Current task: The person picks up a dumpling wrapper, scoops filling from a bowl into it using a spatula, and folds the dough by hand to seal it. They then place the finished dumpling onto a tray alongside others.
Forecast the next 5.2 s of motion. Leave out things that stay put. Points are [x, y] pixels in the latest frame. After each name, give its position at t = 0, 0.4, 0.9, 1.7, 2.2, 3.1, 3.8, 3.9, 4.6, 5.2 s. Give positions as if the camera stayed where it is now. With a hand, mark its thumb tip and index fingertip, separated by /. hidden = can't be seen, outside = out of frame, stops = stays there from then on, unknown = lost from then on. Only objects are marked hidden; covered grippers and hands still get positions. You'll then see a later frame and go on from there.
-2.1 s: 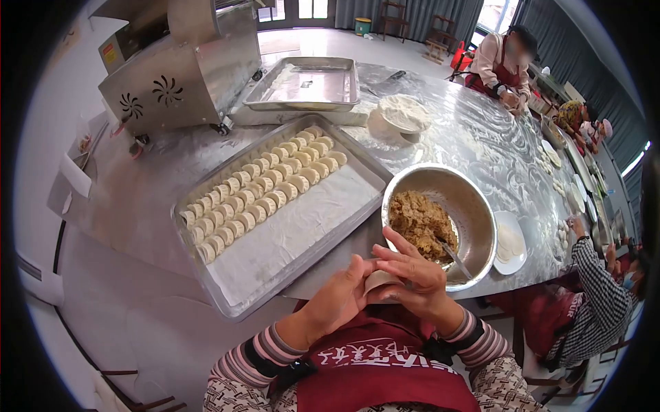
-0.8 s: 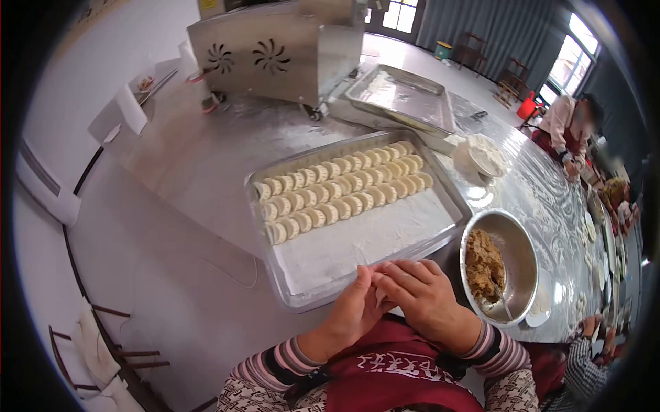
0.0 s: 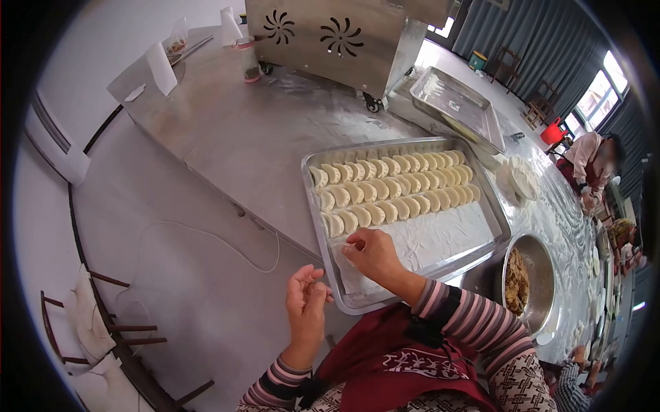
crescent dumpling: [349, 255] [334, 249] [341, 255] stops
round dumpling wrapper: hidden hidden hidden hidden [548, 303] [555, 310] [532, 294] [536, 294] [518, 286] [495, 290]
flat metal spatula: [526, 318] [526, 318] [526, 318] [526, 318] [526, 318] [526, 318] [526, 318] [519, 314] [524, 301] [514, 320]
left hand: [320, 284]/[313, 268] [322, 286]/[313, 269] [318, 287]/[310, 267] [523, 309]/[525, 302] [524, 313]/[526, 306] [529, 315]/[534, 307] [533, 293]/[533, 285] [538, 294]/[538, 286] [524, 281]/[519, 276] [501, 290]/[498, 278]
right hand: [346, 249]/[351, 245] [334, 250]/[344, 247] [447, 285]/[450, 274] [542, 345]/[542, 343] [545, 313]/[552, 308] [562, 307]/[564, 306] [543, 319]/[553, 314] [532, 325]/[542, 317] [540, 307]/[542, 305] [536, 320]/[537, 317]

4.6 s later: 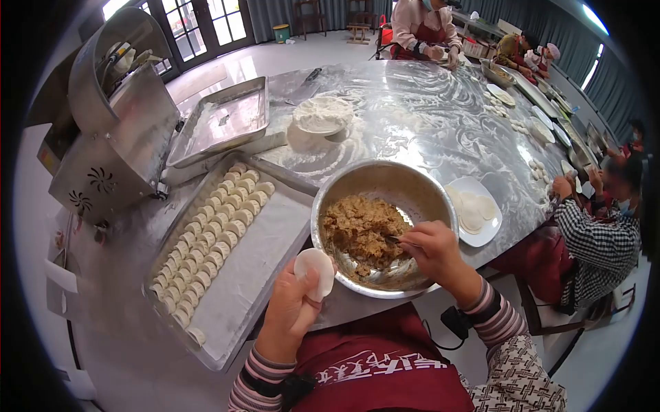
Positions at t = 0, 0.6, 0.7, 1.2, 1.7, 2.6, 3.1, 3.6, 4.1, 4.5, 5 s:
round dumpling wrapper: [315, 273] [298, 291] [300, 290] [304, 292] [304, 296] [304, 285] [347, 259] [341, 258] [297, 277] [301, 279] [324, 266]
flat metal spatula: [398, 241] [393, 274] [393, 271] [385, 271] [405, 253] [371, 225] [362, 269] [359, 282] [359, 241] [365, 235] [347, 276]
left hand: [310, 267]/[317, 255] [304, 287]/[299, 274] [307, 288]/[302, 274] [309, 290]/[307, 276] [307, 292]/[307, 282] [293, 280]/[305, 270] [314, 243]/[348, 233] [304, 244]/[337, 235] [264, 268]/[295, 259] [269, 270]/[298, 261] [292, 252]/[329, 245]
right hand: [407, 246]/[406, 243] [399, 273]/[399, 269] [399, 270]/[399, 266] [391, 264]/[389, 261] [408, 249]/[406, 246] [379, 216]/[372, 218] [387, 300]/[379, 294] [386, 312]/[381, 307] [369, 243]/[365, 234] [372, 233]/[366, 231] [383, 303]/[374, 294]

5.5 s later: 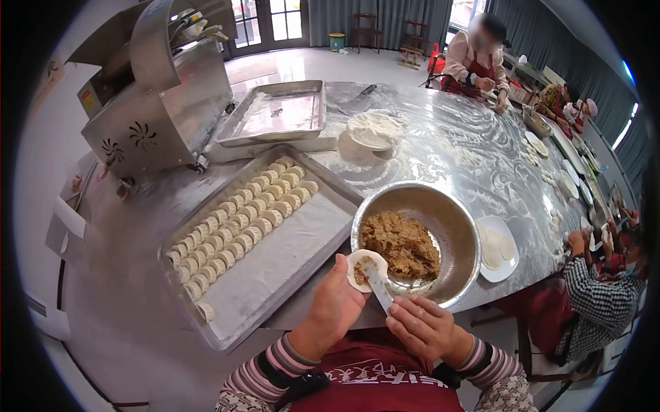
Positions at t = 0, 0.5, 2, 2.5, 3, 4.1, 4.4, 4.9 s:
round dumpling wrapper: [366, 271] [369, 282] [374, 279] [376, 282] [385, 292] [375, 294] [376, 298] [376, 300]
flat metal spatula: [381, 291] [408, 276] [409, 283] [429, 259] [436, 266] stops
left hand: [338, 252]/[371, 252] [336, 256]/[377, 259] [342, 256]/[382, 258] [345, 259]/[381, 261] [361, 267]/[394, 269] [380, 302]/[380, 282] [383, 305]/[383, 284] [385, 304]/[385, 284]
right hand: [402, 327]/[396, 318] [445, 265]/[436, 263] [444, 278]/[437, 275] [445, 267]/[444, 263] [400, 311]/[398, 305] [392, 303]/[394, 288] stops

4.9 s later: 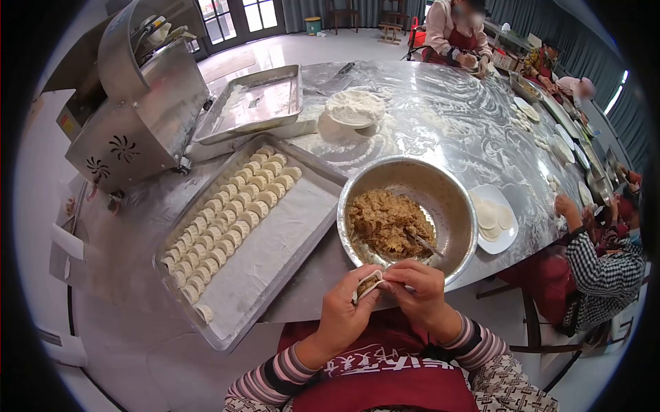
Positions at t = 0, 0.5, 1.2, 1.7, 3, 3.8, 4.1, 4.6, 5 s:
left hand: [376, 289]/[375, 268] [378, 291]/[376, 269] [374, 287]/[377, 267] [371, 284]/[368, 262] [375, 288]/[376, 259] [369, 295]/[378, 259] [368, 297]/[364, 254] [378, 294]/[375, 258] [365, 285]/[375, 264]
right hand: [385, 283]/[385, 272] [387, 283]/[390, 276] [383, 284]/[386, 274] [381, 284]/[383, 271] [383, 286]/[391, 279] [381, 291]/[385, 285] [376, 288]/[380, 279] [375, 292]/[378, 288] [377, 287]/[383, 282]

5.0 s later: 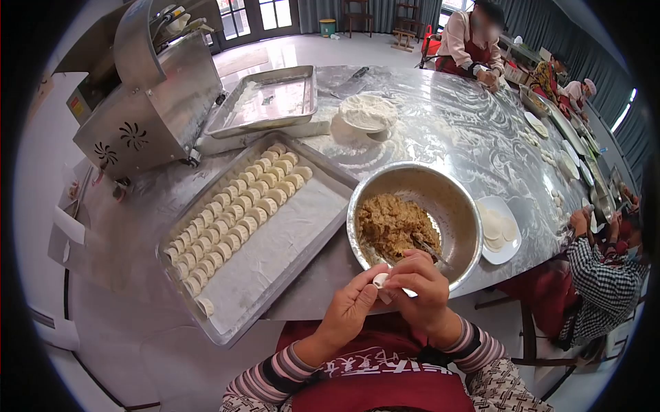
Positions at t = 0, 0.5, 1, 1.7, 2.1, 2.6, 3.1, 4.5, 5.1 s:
round dumpling wrapper: [382, 281] [386, 291] [378, 302] [372, 303] [371, 300] [371, 295] [376, 289] [363, 297] [275, 319]
left hand: [373, 286]/[383, 266] [385, 300]/[392, 282] [386, 302]/[391, 283] [383, 300]/[382, 277] [383, 298]/[376, 272] [374, 296]/[373, 269] [378, 293]/[375, 270] [335, 275]/[381, 265] [279, 279]/[339, 279]
right hand: [385, 289]/[391, 284] [377, 306]/[363, 276] [370, 311]/[369, 300] [370, 307]/[362, 292] [366, 309]/[358, 292] [364, 303]/[359, 280] [367, 297]/[368, 266] [373, 296]/[369, 275] [324, 314]/[314, 303]

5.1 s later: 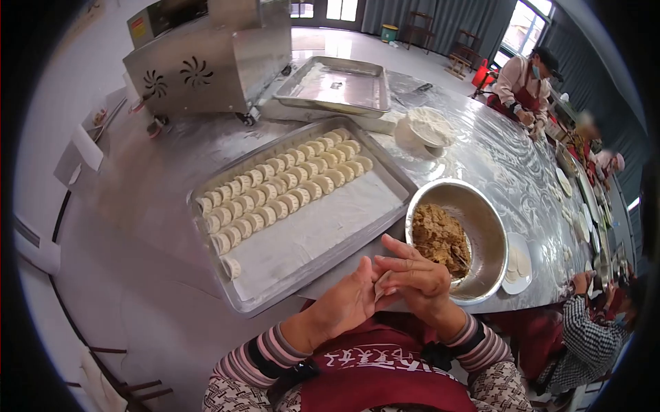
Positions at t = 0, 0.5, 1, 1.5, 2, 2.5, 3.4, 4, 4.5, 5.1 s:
round dumpling wrapper: [381, 287] [315, 296] [256, 300] [211, 299] [224, 261] [220, 259] [315, 282] hidden hidden hidden
round dumpling wrapper: hidden hidden hidden hidden hidden hidden hidden [510, 249] [500, 246] [524, 231]
left hand: [359, 253]/[405, 267] [302, 247]/[356, 259] [274, 254]/[319, 256] [222, 279]/[269, 284] [181, 297]/[209, 292] [186, 297]/[211, 291] [380, 304]/[390, 297] [451, 289]/[450, 288] [450, 283]/[449, 282] [472, 274]/[468, 275]
right hand: [385, 297]/[381, 284] [338, 296]/[330, 290] [310, 310]/[298, 299] [270, 307]/[251, 287] [241, 255]/[247, 249] [240, 255]/[244, 250] [491, 313]/[491, 308] [515, 256]/[519, 253] [503, 240]/[505, 238] [521, 235]/[524, 235]

